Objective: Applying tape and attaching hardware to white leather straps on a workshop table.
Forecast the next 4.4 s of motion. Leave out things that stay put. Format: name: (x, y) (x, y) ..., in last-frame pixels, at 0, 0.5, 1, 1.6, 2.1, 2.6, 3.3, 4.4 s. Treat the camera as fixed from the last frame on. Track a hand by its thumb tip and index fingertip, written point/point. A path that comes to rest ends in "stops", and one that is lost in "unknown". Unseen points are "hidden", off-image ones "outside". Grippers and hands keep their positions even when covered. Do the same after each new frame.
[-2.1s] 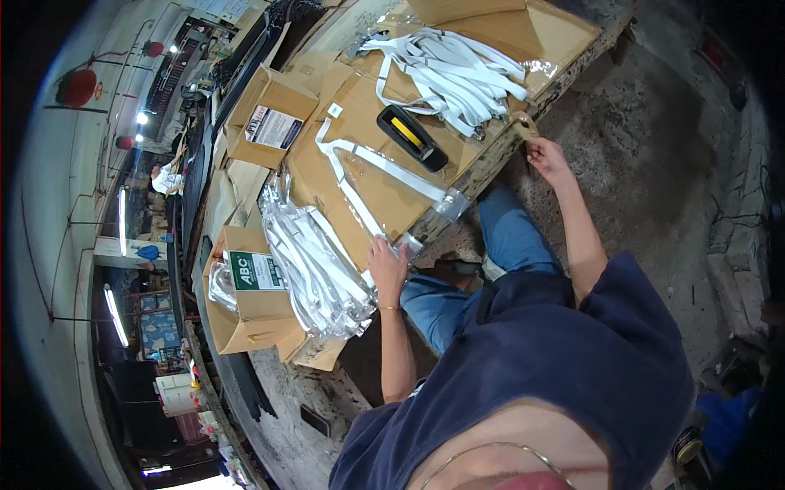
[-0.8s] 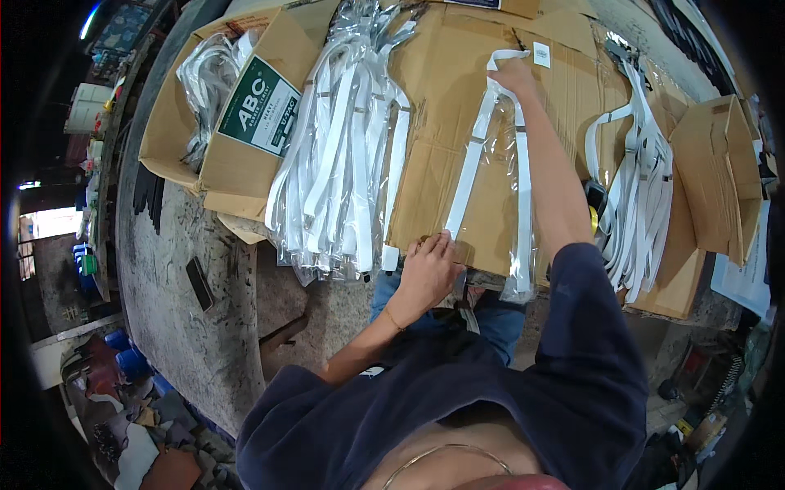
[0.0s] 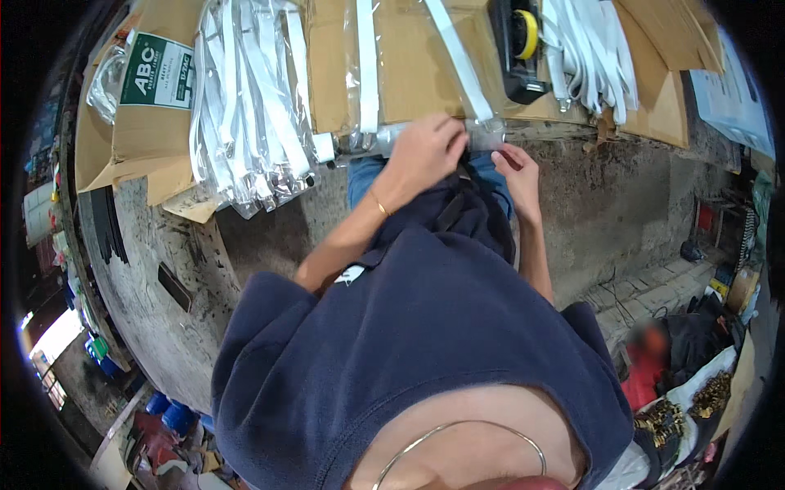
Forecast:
white Y-shaped suspenders with hanger tag: (448, 37) (448, 37) (448, 37) (448, 37) (448, 37) (448, 37) outside hidden
clear plastic sleeve: (485, 140) (485, 140) (483, 141) (437, 173) (377, 155) (335, 109) outside hidden
left hand: (460, 140)/(455, 134) (465, 154)/(463, 148) (457, 139)/(457, 151) (439, 188)/(439, 198) (416, 193)/(406, 195) (367, 141)/(372, 139) outside unknown
right hand: (496, 156)/(500, 150) (501, 151)/(502, 147) (509, 138)/(514, 131) (452, 189)/(452, 158) (432, 132)/(412, 109) (371, 9)/outside outside unknown

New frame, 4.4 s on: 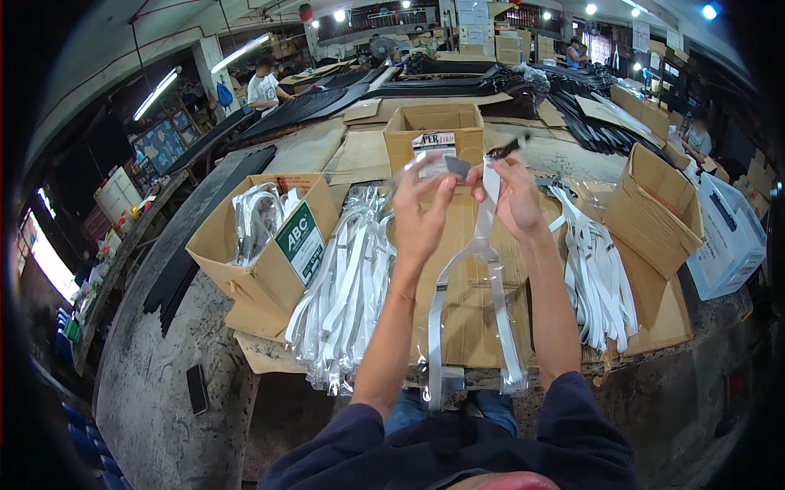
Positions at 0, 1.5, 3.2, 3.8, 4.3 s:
white Y-shaped suspenders with hanger tag: (480, 246) (541, 290) (610, 412) (517, 403) (512, 401)
clear plastic sleeve: (420, 169) hidden (440, 301) (480, 325) (480, 333)
left hand: (447, 180)/(449, 177) (565, 72)/(562, 94) (449, 292)/(448, 296) (478, 318)/(483, 321) (477, 327)/(482, 328)
right hand: (497, 158)/(490, 148) (564, 195)/(569, 184) (702, 395)/(694, 349) (516, 394)/(515, 376) (509, 392)/(509, 376)

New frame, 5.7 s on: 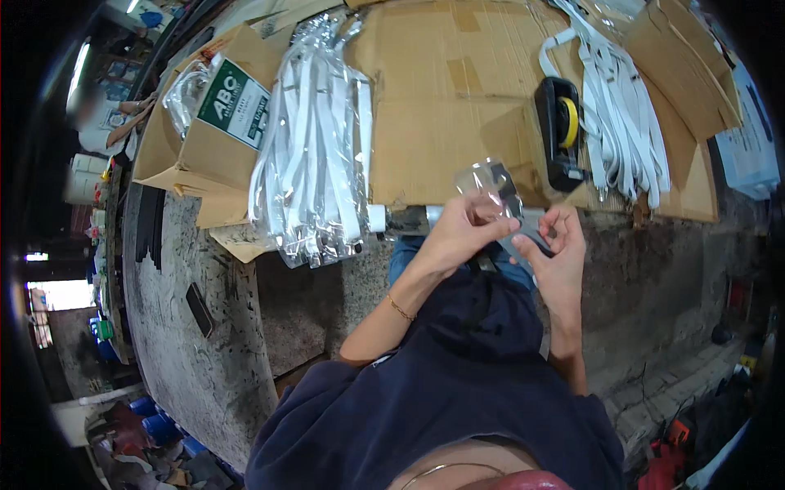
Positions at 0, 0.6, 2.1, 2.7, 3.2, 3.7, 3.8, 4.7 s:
white Y-shaped suspenders with hanger tag: (519, 230) (517, 228) (519, 226) (520, 215) (520, 212) (519, 220) (520, 212) (516, 195)
clear plastic sleeve: (486, 190) (472, 166) (489, 139) (495, 142) (501, 157) (496, 161) (506, 160) (501, 146)
left hand: (513, 225)/(503, 200) (506, 212)/(498, 191) (505, 177)/(519, 188) (527, 215)/(525, 216) (527, 209)/(530, 200) (522, 182)/(525, 153) (534, 202)/(538, 175) (531, 215)/(536, 215)
right hand: (516, 238)/(543, 222) (520, 237)/(512, 234) (525, 233)/(532, 219) (530, 229)/(545, 219) (532, 233)/(523, 226) (525, 234)/(521, 249) (532, 230)/(526, 243) (531, 236)/(548, 223)

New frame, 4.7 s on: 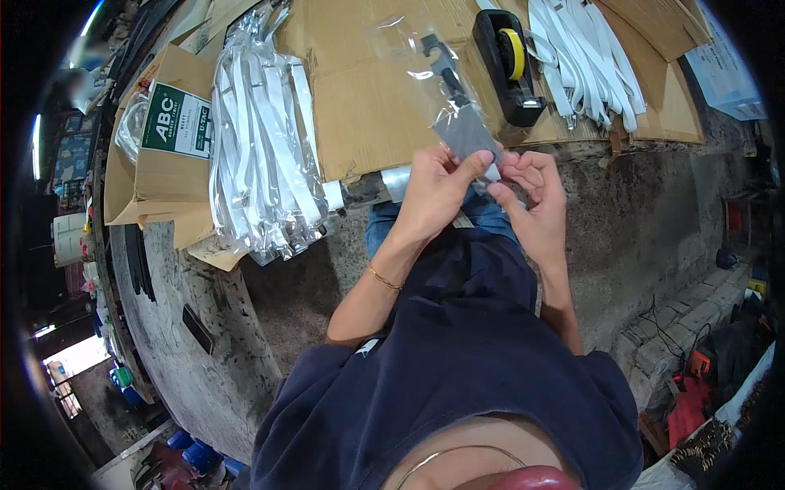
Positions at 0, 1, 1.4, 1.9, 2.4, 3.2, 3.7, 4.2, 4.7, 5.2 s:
white Y-shaped suspenders with hanger tag: (470, 141) (494, 160) (514, 176) (518, 173) (515, 169) (514, 173) (509, 170) stops
clear plastic sleeve: (442, 92) (475, 133) (491, 131) (505, 131) (499, 121) (499, 126) (489, 122) (482, 116) (476, 110) (478, 110)
left hand: (490, 159)/(496, 159) (502, 181)/(500, 179) (506, 208)/(496, 197) (502, 200)/(496, 193) (508, 183)/(506, 185) (505, 181)/(504, 183) (498, 188)/(499, 186) stops
right hand: (495, 182)/(512, 165) (502, 187)/(512, 161) (527, 160)/(516, 162) (530, 160)/(519, 156) (523, 171)/(515, 163) (529, 174)/(519, 175) (535, 90)/(535, 97) (541, 98)/(540, 91) (543, 125)/(546, 113) (542, 129)/(538, 109)

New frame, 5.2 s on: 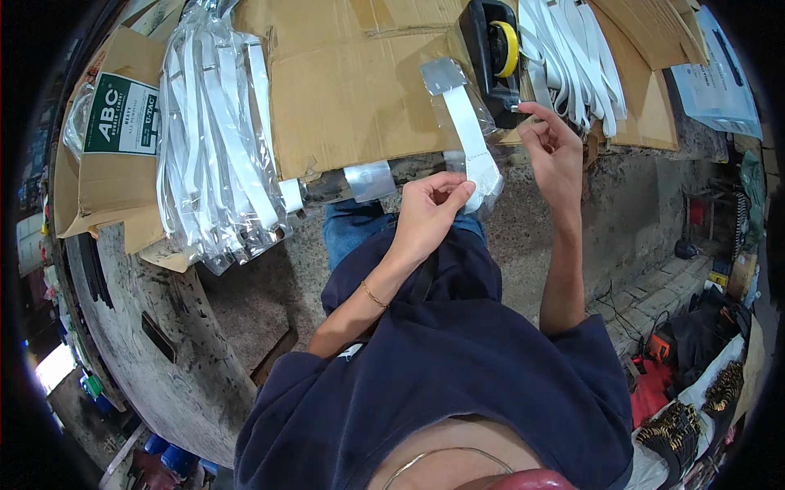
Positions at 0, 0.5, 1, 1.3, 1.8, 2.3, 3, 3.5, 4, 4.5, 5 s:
white Y-shaped suspenders with hanger tag: (481, 167) (479, 167) (480, 167) (483, 166) (491, 170) (492, 169) (490, 164) (491, 165) (491, 170) (493, 171) (493, 176)
clear plastic sleeve: (456, 105) (455, 107) (454, 104) (455, 104) (460, 110) (457, 113) (455, 110) (459, 113) (461, 110) (471, 115) (476, 118)
small piece of clear tape: (516, 108) (520, 106) (516, 105) (530, 148) (513, 160) (502, 180) (493, 178) (490, 181) hidden hidden hidden
left hand: (471, 187)/(472, 184) (471, 188)/(472, 184) (474, 187)/(473, 184) (474, 184)/(475, 179) (480, 187)/(480, 175) (482, 185)/(481, 177) (483, 188)/(479, 179) (479, 188)/(476, 177) (480, 190)/(482, 180) (492, 195)/(486, 187) (486, 203)/(484, 191)
right hand: (523, 131)/(521, 110) (528, 129)/(524, 104) (525, 140)/(522, 106) (526, 171)/(538, 136) (515, 170)/(544, 133) (504, 190)/(513, 179) (499, 190)/(500, 176) (503, 208)/(495, 182) (503, 176)/(494, 159) (501, 183)/(494, 172) (504, 183)/(499, 170)

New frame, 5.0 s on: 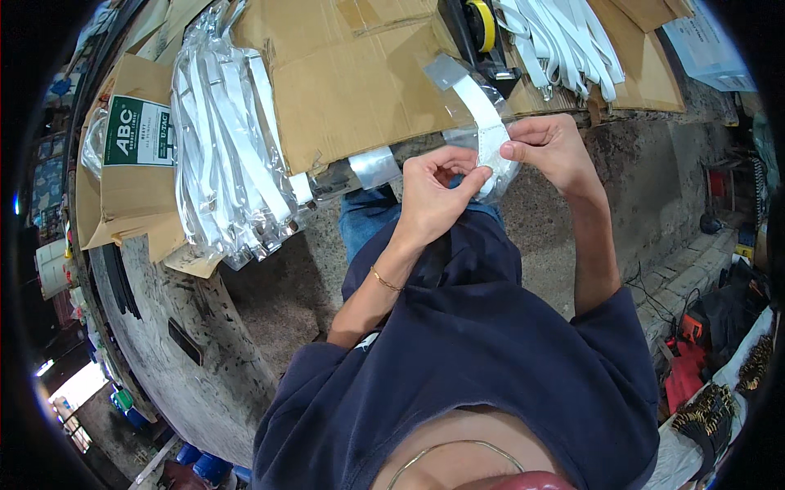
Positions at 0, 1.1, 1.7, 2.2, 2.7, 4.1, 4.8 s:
white Y-shaped suspenders with hanger tag: (492, 145) outside hidden outside outside (324, 14) (340, 21)
clear plastic sleeve: (466, 91) hidden hidden outside outside outside outside
left hand: (488, 172)/(485, 161) outside unknown

